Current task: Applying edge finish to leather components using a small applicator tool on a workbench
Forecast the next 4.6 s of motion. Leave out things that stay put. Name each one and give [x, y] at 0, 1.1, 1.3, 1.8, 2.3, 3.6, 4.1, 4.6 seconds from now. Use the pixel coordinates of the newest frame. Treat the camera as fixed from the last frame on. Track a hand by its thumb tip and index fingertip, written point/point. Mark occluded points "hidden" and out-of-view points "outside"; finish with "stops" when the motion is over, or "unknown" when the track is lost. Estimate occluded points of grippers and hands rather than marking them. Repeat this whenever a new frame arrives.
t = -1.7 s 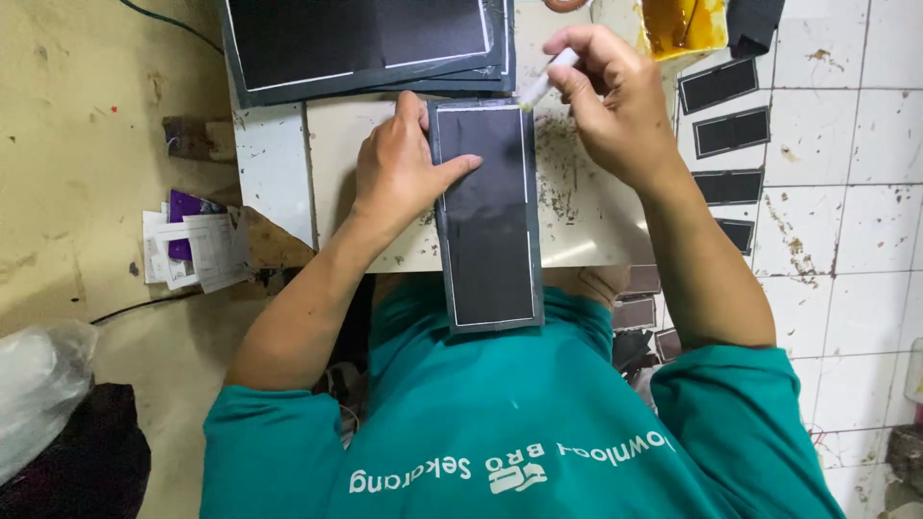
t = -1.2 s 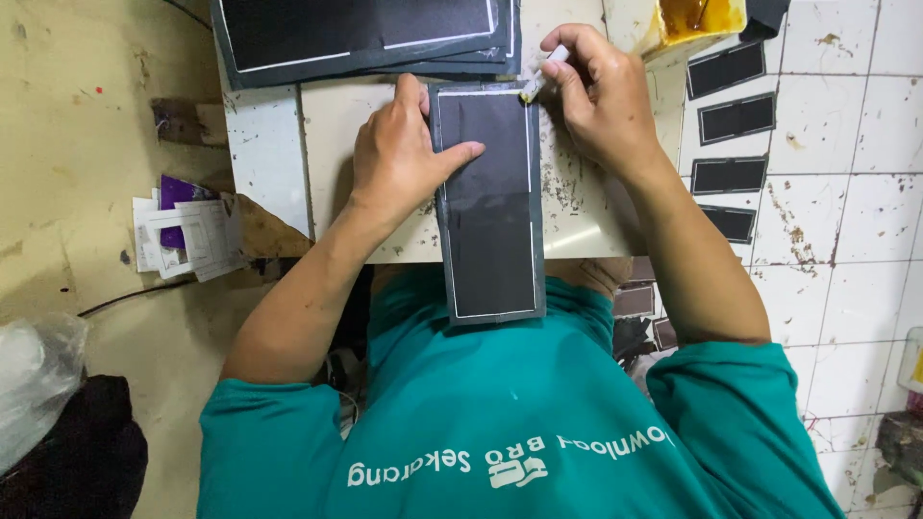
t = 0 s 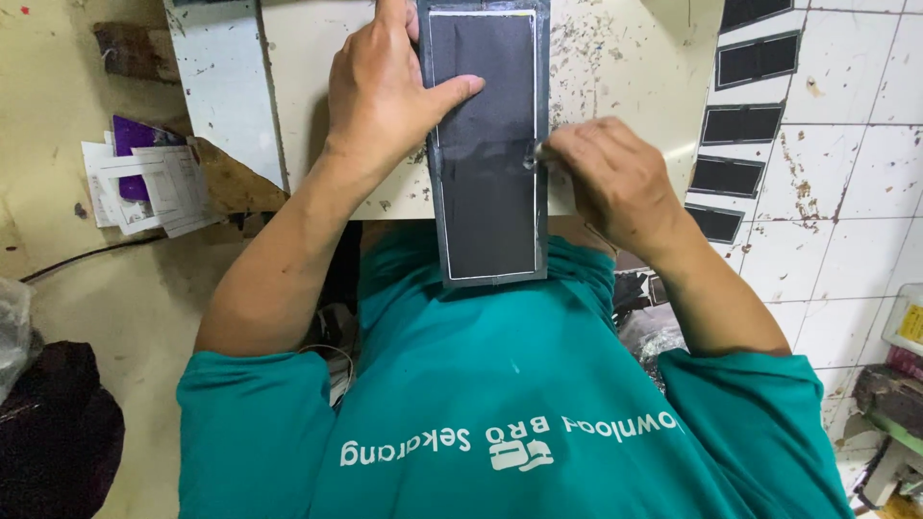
small white glue applicator: [544, 150] [644, 129] [581, 138] [642, 104] outside [543, 82] [549, 167] [548, 194]
black leather panel with white outline: [486, 144] [487, 146] [481, 139] [481, 129] [472, 57] [471, 58] hidden hidden
left hand: [481, 84]/[410, 38] [472, 85]/[414, 44] [465, 73]/[417, 31] [461, 61]/[439, 12] outside outside unknown
right hand: [552, 158]/[550, 140] [666, 129]/[655, 117] [591, 137]/[581, 127] [660, 96]/[645, 86] outside [566, 76]/[548, 62] [556, 163]/[553, 152] [556, 192]/[548, 183]

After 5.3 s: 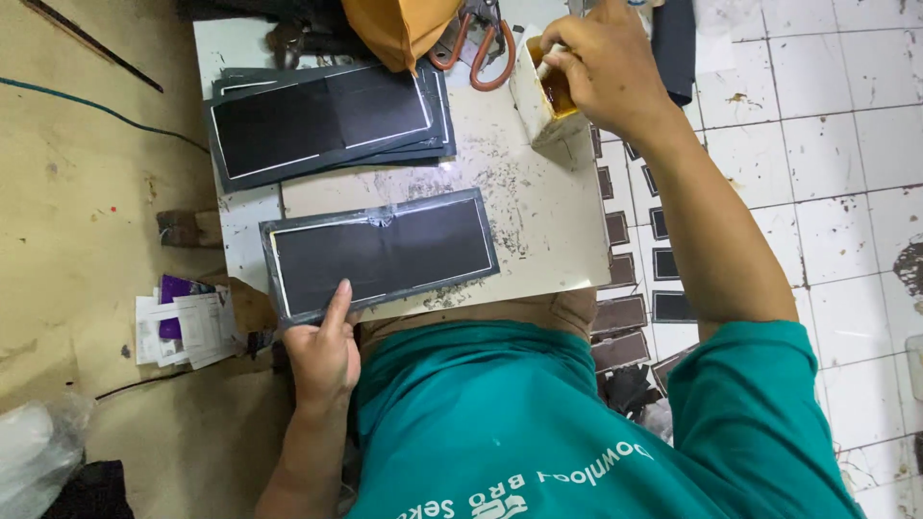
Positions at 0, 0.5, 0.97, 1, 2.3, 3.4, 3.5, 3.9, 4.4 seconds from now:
small white glue applicator: [549, 65] [570, 113] [479, 193] [477, 193] [489, 272] [572, 70] [578, 74] [474, 152] [469, 159]
black leather panel with white outline: [381, 254] [382, 267] [388, 264] [388, 264] [384, 261] [438, 250] [437, 251] [449, 264] [448, 261]
left hand: [345, 287]/[317, 262] [306, 313]/[265, 288] [448, 260]/[419, 207] [450, 260]/[421, 207] [456, 262]/[423, 192] [422, 196]/[375, 161] [419, 196]/[380, 167] [437, 211]/[391, 180] [437, 212]/[388, 181]
right hand: [557, 56]/[549, 57] [577, 106]/[572, 111] [483, 186]/[476, 180] [482, 185]/[476, 179] [503, 270]/[495, 266] [575, 63]/[567, 62] [578, 74]/[571, 75] [478, 150]/[471, 142] [473, 150]/[469, 144]

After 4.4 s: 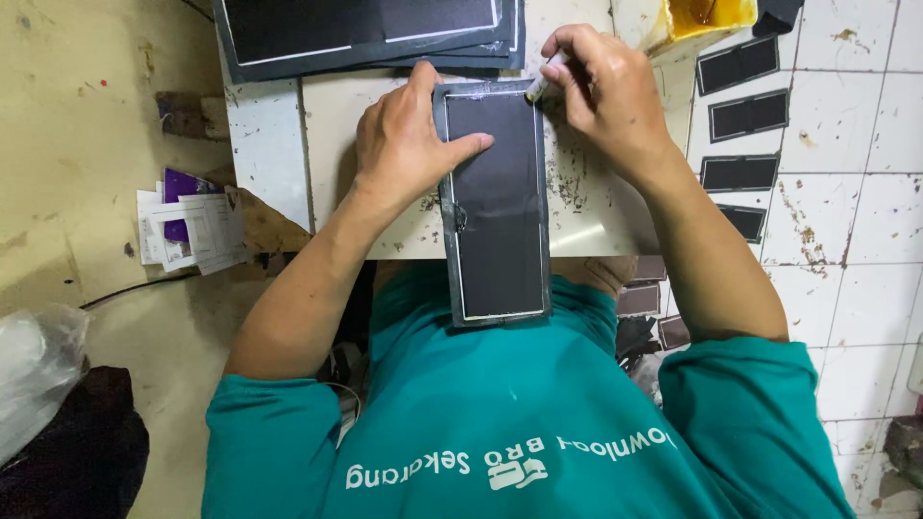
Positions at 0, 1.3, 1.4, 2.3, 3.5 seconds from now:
small white glue applicator: [545, 78] [544, 182] [543, 202] outside [533, 119]
black leather panel with white outline: [493, 203] [495, 196] [496, 198] [473, 141] [478, 135]
left hand: [489, 140]/[436, 93] [490, 136]/[443, 85] [490, 138]/[442, 83] [459, 50]/outside [464, 63]/[405, 2]
right hand: [552, 66]/[549, 57] [543, 181]/[549, 178] [550, 205]/[548, 198] outside [540, 111]/[536, 100]

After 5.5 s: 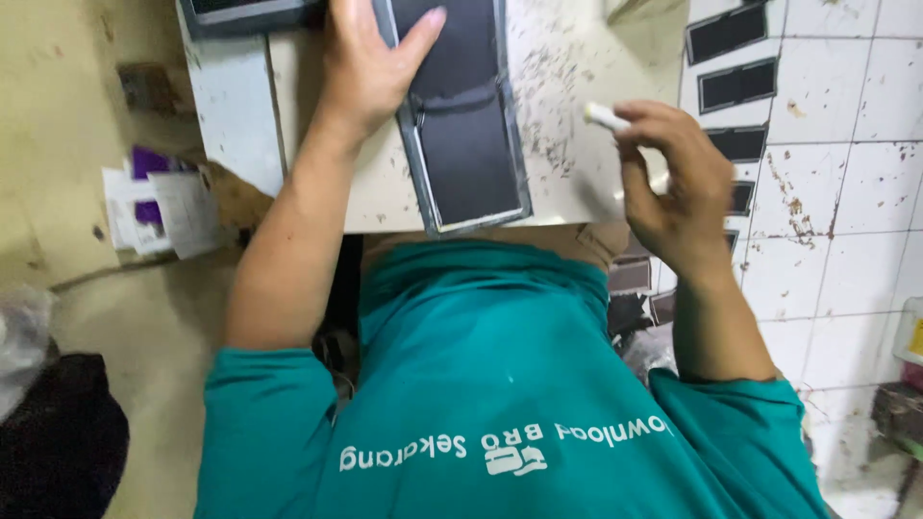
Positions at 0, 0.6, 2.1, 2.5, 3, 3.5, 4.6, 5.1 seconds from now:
small white glue applicator: [610, 120] [562, 54] [562, 54] [562, 54] [562, 54] [562, 54] [586, 73] [579, 66]
black leather panel with white outline: [456, 98] [422, 123] [663, 52] stops
black leather panel with white outline: [252, 9] [252, 9] [252, 9] [252, 9] [252, 9] [252, 9] [252, 9] outside
left hand: [439, 17]/outside [444, 61]/[401, 15] [568, 134]/[562, 110] [548, 126]/[537, 109] [533, 126]/[535, 116] [524, 145]/[519, 135] [421, 25]/outside [384, 8]/outside
right hand: [624, 144]/[614, 140] [500, 266]/[494, 224] [713, 26]/outside [595, 151]/[592, 149] [622, 117]/[615, 117] [779, 100]/[743, 98] [573, 77]/[601, 57] [576, 72]/[584, 48]

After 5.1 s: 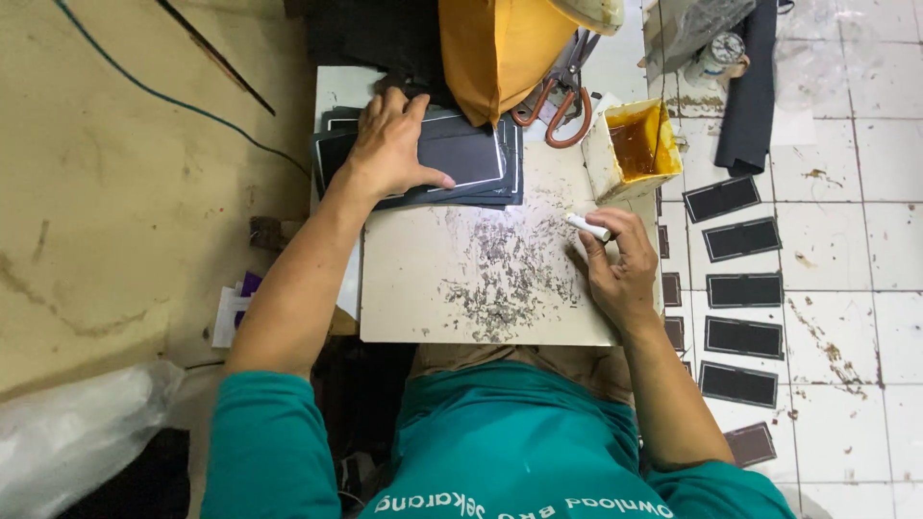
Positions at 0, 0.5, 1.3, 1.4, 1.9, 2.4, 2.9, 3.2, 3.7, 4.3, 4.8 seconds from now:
small white glue applicator: [587, 226] [683, 121] [659, 155] [636, 210] [558, 232] [550, 255] [552, 300] [564, 315] [553, 281] [560, 303] [706, 149]
black leather panel with white outline: [411, 156] [425, 231] [451, 283] [451, 285] [450, 283] [448, 281] [447, 282] [446, 281] [449, 282] [448, 280] [482, 279]
left hand: [452, 187]/[425, 99] [432, 227]/[428, 199] [482, 271]/[485, 243] [487, 269]/[481, 241] [506, 279]/[475, 238] [507, 279]/[476, 237] [508, 280]/[476, 236] [508, 279]/[476, 237] [508, 281]/[477, 239] [509, 279]/[478, 237] [490, 278]/[482, 252]
right hand: [583, 231]/[588, 216] [686, 129]/[687, 113] [660, 157]/[649, 148] [639, 201]/[628, 190] [560, 233]/[556, 225] [552, 251]/[550, 239] [553, 301]/[554, 291] [571, 316]/[566, 302] [563, 280]/[556, 271] [560, 306]/[560, 297] [703, 156]/[704, 150]

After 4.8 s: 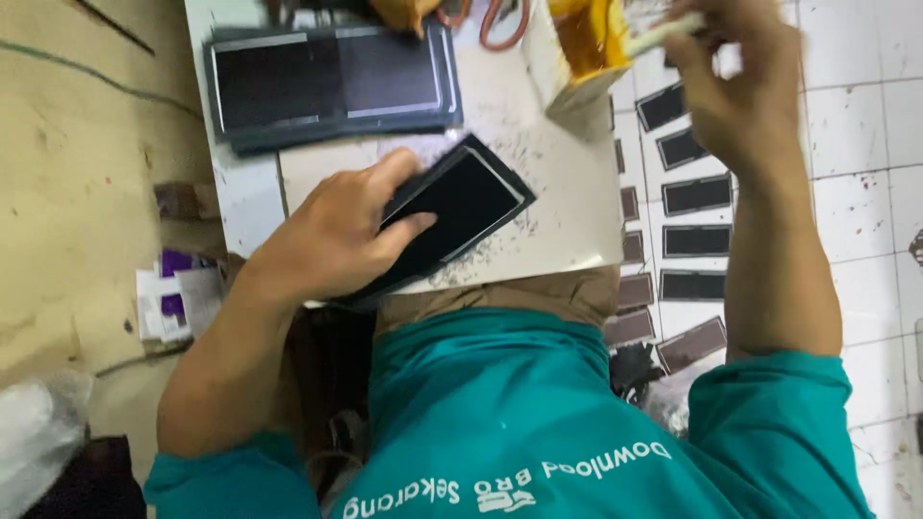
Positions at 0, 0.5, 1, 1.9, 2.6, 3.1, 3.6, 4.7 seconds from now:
small white glue applicator: [662, 33] [583, 28] [552, 184] [491, 156] [496, 224] [497, 240] [518, 226] [501, 241]
black leather panel with white outline: [425, 223] [451, 230] stops
left hand: [432, 221]/[419, 192] [434, 180]/[416, 148] [441, 183]/[395, 173] stops
right hand: [659, 41]/[660, 32] [586, 26]/[579, 12] [561, 171]/[550, 152] [494, 151]/[492, 142] [497, 220]/[495, 214] [502, 235]/[499, 228] [519, 226]/[517, 217] [507, 231]/[501, 232]

